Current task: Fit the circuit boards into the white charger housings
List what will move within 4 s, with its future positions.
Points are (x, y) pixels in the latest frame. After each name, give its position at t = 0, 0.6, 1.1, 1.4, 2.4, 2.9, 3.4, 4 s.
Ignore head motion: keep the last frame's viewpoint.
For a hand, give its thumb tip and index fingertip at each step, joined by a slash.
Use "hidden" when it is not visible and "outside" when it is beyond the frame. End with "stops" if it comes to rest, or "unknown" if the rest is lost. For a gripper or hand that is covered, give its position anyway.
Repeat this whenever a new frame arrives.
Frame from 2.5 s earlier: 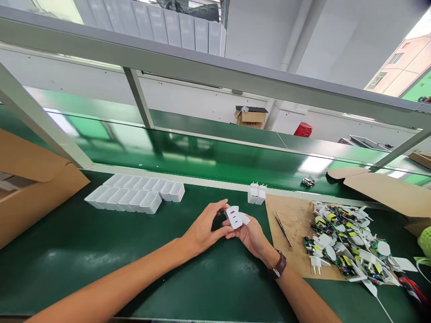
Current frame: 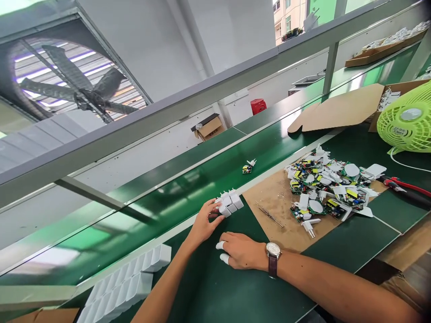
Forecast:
empty white charger housing: (161, 257) (162, 253) (198, 263) (201, 260) (191, 257) (188, 261) (177, 257) (177, 257)
circuit board with white plug: (249, 167) (249, 167) (249, 167) (249, 167) (209, 238) (215, 252) (194, 273) (188, 275)
left hand: (222, 215)/(220, 206) (165, 255)/(160, 256) (189, 268)/(198, 254) (202, 273)/(202, 251) (198, 266)/(196, 249) (201, 266)/(190, 245) (197, 278)/(194, 266) (190, 282)/(188, 266)
right hand: (224, 258)/(220, 252) (223, 255)/(218, 253) (224, 214)/(215, 208) (236, 181)/(231, 173) (222, 237)/(204, 228) (224, 256)/(209, 247) (203, 271)/(195, 260) (206, 271)/(198, 260)

